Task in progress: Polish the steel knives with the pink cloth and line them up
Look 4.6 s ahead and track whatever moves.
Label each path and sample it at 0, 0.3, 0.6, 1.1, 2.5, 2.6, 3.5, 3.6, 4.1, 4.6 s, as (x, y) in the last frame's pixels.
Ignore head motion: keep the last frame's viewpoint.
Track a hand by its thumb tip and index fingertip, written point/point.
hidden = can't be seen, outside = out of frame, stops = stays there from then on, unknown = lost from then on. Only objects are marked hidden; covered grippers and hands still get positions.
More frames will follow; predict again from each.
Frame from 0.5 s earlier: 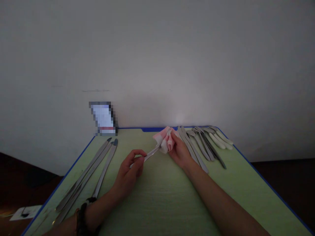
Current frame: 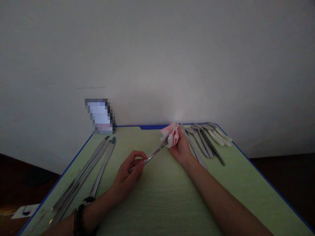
steel table knife: (157, 151) (155, 151) (160, 153) (165, 153) (159, 144) (157, 144) (156, 143) (156, 143) (158, 142) (160, 141)
pink and white cloth: (170, 135) (163, 138) (166, 138) (170, 137) (154, 144) (152, 145) (150, 148) stops
left hand: (144, 160)/(145, 159) (148, 158)/(150, 153) (155, 170)/(158, 160) (155, 173)/(154, 170) (154, 167)/(151, 180) (153, 166)/(150, 180) (152, 164)/(147, 178) (151, 163)/(147, 178) (151, 162)/(147, 179) (151, 163)/(148, 176)
right hand: (176, 125)/(174, 127) (169, 127)/(165, 131) (173, 125)/(168, 128) (177, 124)/(171, 127) (158, 146)/(155, 143) (155, 148)/(152, 143) (147, 153)/(149, 146) (148, 154)/(150, 147) (150, 150)/(151, 150) (151, 148)/(151, 149)

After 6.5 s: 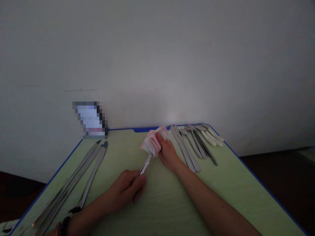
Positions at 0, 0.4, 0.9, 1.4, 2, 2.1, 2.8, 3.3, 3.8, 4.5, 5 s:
steel table knife: (149, 158) (144, 161) (145, 161) (145, 159) (152, 157) (155, 158) (148, 155) (152, 155) (148, 154) (153, 151) (148, 152)
pink and white cloth: (154, 141) (147, 147) (148, 146) (150, 143) (162, 136) (170, 133) (156, 137) (161, 135) (155, 139) (166, 133) (156, 138)
left hand: (146, 174)/(137, 194) (142, 165)/(140, 185) (147, 176)/(137, 199) (146, 172)/(150, 169) (144, 177)/(146, 182) (146, 178)/(147, 184) (144, 168)/(149, 177) (147, 175)/(142, 187) (144, 169)/(142, 183) (141, 165)/(145, 158) (141, 167)/(144, 153)
right hand: (157, 132)/(153, 140) (147, 142)/(150, 152) (151, 139)/(153, 148) (157, 134)/(153, 143) (166, 127)/(167, 136) (170, 126)/(172, 134) (163, 132)/(162, 137) (165, 129)/(164, 131) (160, 132)/(158, 136) (169, 128)/(170, 130) (160, 131)/(157, 134)

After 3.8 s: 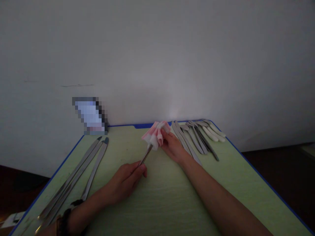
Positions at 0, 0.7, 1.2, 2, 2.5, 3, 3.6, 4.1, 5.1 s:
steel table knife: (149, 149) (154, 147) (148, 147) (151, 149) (150, 149) (150, 149) (152, 145) (152, 147) (154, 140)
pink and white cloth: (156, 134) (167, 129) (157, 134) (158, 133) (155, 135) (155, 134) (157, 135) (155, 137) (154, 141)
left hand: (145, 164)/(143, 178) (142, 160)/(146, 154) (142, 162)/(144, 148) (143, 168)/(151, 170) (144, 168)/(151, 171) (145, 168)/(151, 170) (143, 159)/(144, 154) (145, 162)/(145, 163) (140, 160)/(144, 171)
right hand: (161, 128)/(159, 132) (170, 124)/(171, 125) (161, 127)/(158, 130) (161, 128)/(161, 130) (159, 129)/(158, 131) (159, 129)/(157, 131) (159, 128)/(159, 131) (157, 131)/(157, 133) (158, 136)/(155, 135)

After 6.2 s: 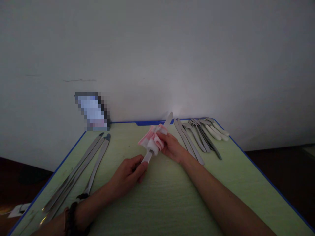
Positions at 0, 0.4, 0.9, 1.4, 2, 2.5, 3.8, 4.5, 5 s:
steel table knife: (155, 144) (154, 144) (153, 144) (153, 145) (152, 147) (152, 149) stops
left hand: (148, 162)/(142, 175) (152, 166)/(145, 172) (151, 164)/(146, 170) (150, 162)/(143, 177) (150, 167)/(144, 175) (147, 167)/(143, 177) (147, 166)/(143, 176) (147, 166)/(144, 172) (145, 166)/(148, 162)

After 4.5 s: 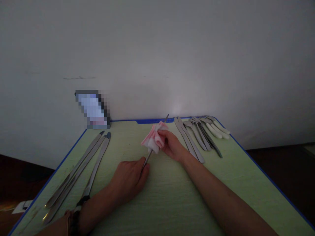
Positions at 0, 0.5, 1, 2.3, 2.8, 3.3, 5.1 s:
pink and white cloth: (155, 137) (156, 138) (157, 135) (154, 140) (162, 133) (156, 137) hidden
left hand: (147, 164)/(145, 170) (146, 164)/(148, 160) (148, 164)/(145, 168) (148, 164)/(144, 168) (147, 164)/(145, 168) (146, 162)/(144, 167) (148, 165)/(145, 171)
right hand: (157, 130)/(157, 132) (157, 133)/(157, 134) (159, 129)/(159, 131) (157, 135)/(155, 135) (168, 124)/(163, 123) (159, 129)/(158, 130) unknown

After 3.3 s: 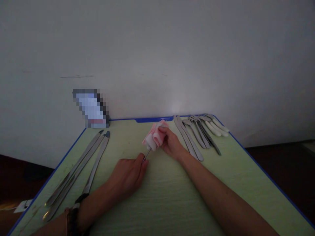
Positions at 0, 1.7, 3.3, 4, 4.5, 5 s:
steel table knife: (150, 151) (152, 148) (157, 148) stops
pink and white cloth: (155, 136) hidden (168, 128) (168, 128) (166, 128) (164, 130)

